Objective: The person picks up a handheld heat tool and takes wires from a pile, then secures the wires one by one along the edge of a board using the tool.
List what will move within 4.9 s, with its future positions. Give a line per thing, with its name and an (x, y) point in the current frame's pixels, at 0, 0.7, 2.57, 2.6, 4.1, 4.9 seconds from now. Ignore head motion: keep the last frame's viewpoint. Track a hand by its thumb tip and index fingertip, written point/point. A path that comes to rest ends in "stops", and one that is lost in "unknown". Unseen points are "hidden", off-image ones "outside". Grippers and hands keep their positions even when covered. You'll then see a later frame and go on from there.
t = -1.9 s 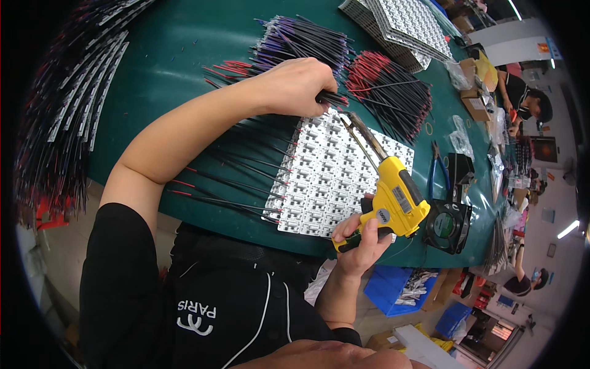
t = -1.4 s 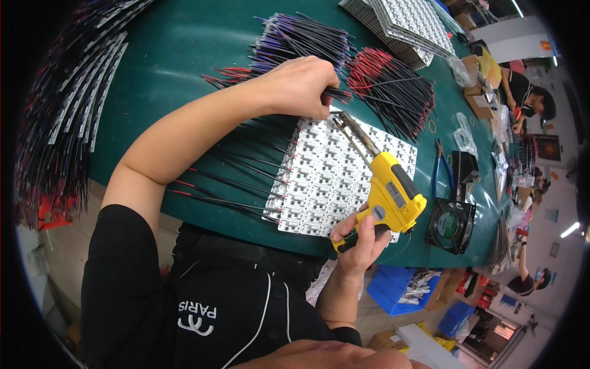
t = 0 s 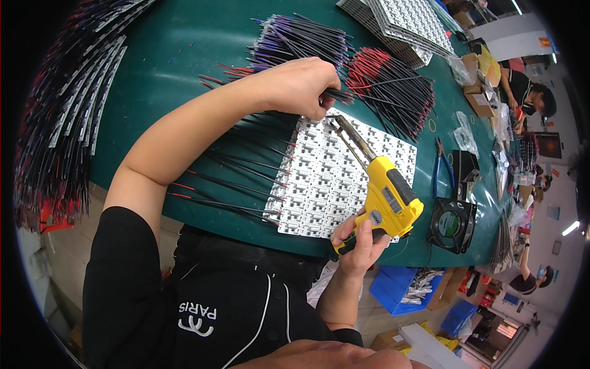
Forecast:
yellow soldering gun: (390, 196) (404, 207) (406, 208) (407, 209) (383, 204) (390, 210)
bunch of red-tipped black wires: (324, 94) (321, 86) (309, 97) (309, 97) (314, 106) (315, 104)
left hand: (322, 109)/(325, 98) (322, 98)/(326, 95) (320, 112)/(313, 101) (320, 112)/(314, 101) (314, 119)/(311, 107) (314, 122)/(311, 111)
right hand: (368, 219)/(365, 207) (382, 228)/(376, 204) (382, 229)/(378, 204) (383, 229)/(378, 204) (361, 230)/(363, 216) (367, 233)/(366, 217)

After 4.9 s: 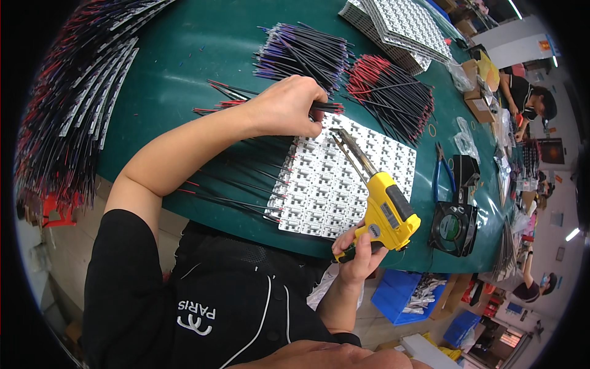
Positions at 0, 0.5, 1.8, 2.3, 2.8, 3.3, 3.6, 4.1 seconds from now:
yellow soldering gun: (389, 210) (386, 208) (391, 211) (402, 215) (397, 228) (390, 229) (397, 231) (391, 227)
bunch of red-tipped black wires: (316, 107) (315, 103) (316, 107) (302, 27) (311, 112) (313, 118) (305, 95) (314, 122)
left hand: (315, 124)/(313, 114) (314, 125)/(313, 114) (312, 123)/(316, 111) (305, 29)/(297, 22) (327, 125)/(330, 112) (323, 127)/(323, 116) (321, 113)/(319, 103) (315, 133)/(319, 118)
right hand: (367, 232)/(365, 218) (364, 232)/(365, 217) (369, 232)/(369, 214) (378, 236)/(375, 214) (372, 248)/(372, 223) (366, 249)/(368, 224) (370, 251)/(370, 225) (366, 246)/(368, 223)

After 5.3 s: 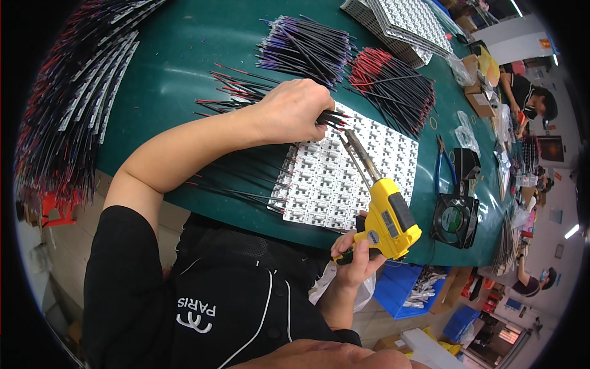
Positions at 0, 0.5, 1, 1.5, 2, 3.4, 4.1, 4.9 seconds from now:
yellow soldering gun: (389, 218) (386, 218) (385, 218) (398, 229) (396, 233) (388, 227) (378, 223) (382, 228)
bunch of red-tipped black wires: (322, 117) (320, 114) (323, 120) (299, 21) (310, 125) stops
left hand: (317, 126)/(320, 112) (317, 127)/(322, 113) (316, 129)/(323, 116) (305, 27)/(304, 17) (317, 137)/(320, 122) (314, 139)/(319, 126) (311, 140)/(316, 126) (315, 139)/(315, 129)
right hand: (366, 237)/(373, 217) (363, 238)/(363, 224) (361, 238)/(364, 222) (372, 249)/(373, 226) (371, 252)/(372, 229) (364, 247)/(365, 226) (354, 245)/(358, 228) (358, 248)/(359, 235)

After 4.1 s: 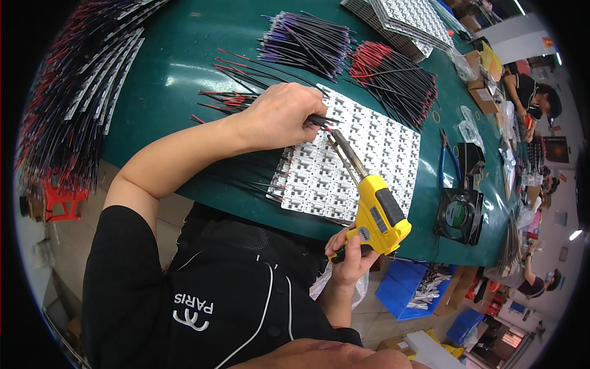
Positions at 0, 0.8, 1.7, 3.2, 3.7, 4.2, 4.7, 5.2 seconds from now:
yellow soldering gun: (379, 214) (383, 219) (392, 224) (396, 234) (393, 234) (382, 231) (378, 228) (384, 233)
bunch of red-tipped black wires: (311, 120) (310, 118) (307, 114) (305, 128) stops
left hand: (310, 130)/(315, 115) (314, 128)/(314, 118) (316, 122)/(319, 115) (303, 135)/(328, 128) (305, 139)/(319, 131) (309, 142)/(315, 130) stops
right hand: (354, 236)/(359, 219) (358, 239)/(360, 227) (366, 246)/(366, 224) (370, 254)/(369, 231) (367, 253)/(368, 228) (356, 251)/(357, 232) (354, 248)/(353, 235) (355, 252)/(365, 231)

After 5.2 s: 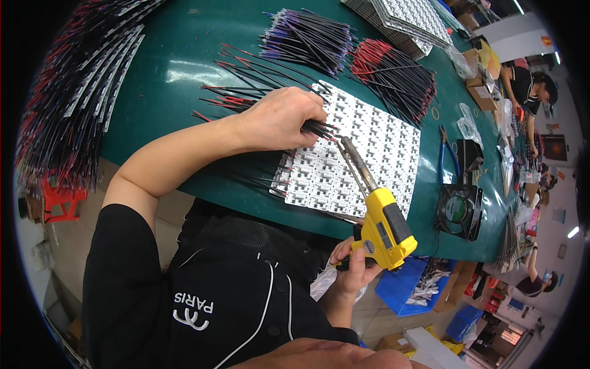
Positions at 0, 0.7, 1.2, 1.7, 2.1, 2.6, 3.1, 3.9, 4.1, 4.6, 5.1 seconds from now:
yellow soldering gun: (386, 228) (378, 227) (393, 233) (396, 235) (396, 233) (387, 227) (393, 228) (396, 230) (394, 227) (386, 222) (382, 221)
bunch of red-tipped black wires: (308, 126) (307, 126) (308, 127) (295, 46) (305, 107) (309, 120) (309, 109) (306, 113) (305, 121) stops
left hand: (310, 137)/(317, 124) (312, 139)/(318, 126) (313, 138)/(317, 127) (301, 47)/(306, 39) (311, 115)/(326, 102) (315, 131)/(315, 117) (327, 123)/(329, 111) (317, 128)/(320, 114) (311, 132)/(321, 122) (315, 132)/(316, 124) (314, 133)/(315, 120)
right hand: (358, 246)/(368, 226) (353, 247)/(356, 234) (366, 253)/(366, 234) (368, 254)/(368, 233) (368, 253)/(367, 232) (361, 246)/(361, 226) (365, 247)/(366, 227) (368, 248)/(368, 229) (366, 247)/(366, 226) (360, 243)/(359, 228) (358, 242)/(357, 227)

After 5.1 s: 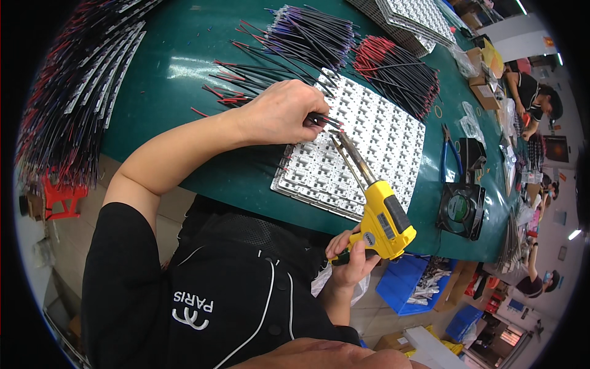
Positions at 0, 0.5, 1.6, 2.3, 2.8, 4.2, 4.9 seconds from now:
yellow soldering gun: (384, 219) (384, 216) (383, 224) (389, 225) (379, 221) (388, 235) (386, 235)
left hand: (317, 129)/(317, 116) (314, 127)/(314, 119) (317, 128)/(316, 117) (317, 128)/(317, 117) (316, 128)/(319, 118) (316, 138)/(318, 130) (316, 137)/(316, 127)
right hand: (360, 240)/(359, 225) (359, 236)/(358, 222) (357, 243)/(358, 228) (361, 243)/(361, 228) (354, 240)/(357, 225) (362, 252)/(366, 227) (359, 252)/(359, 230)

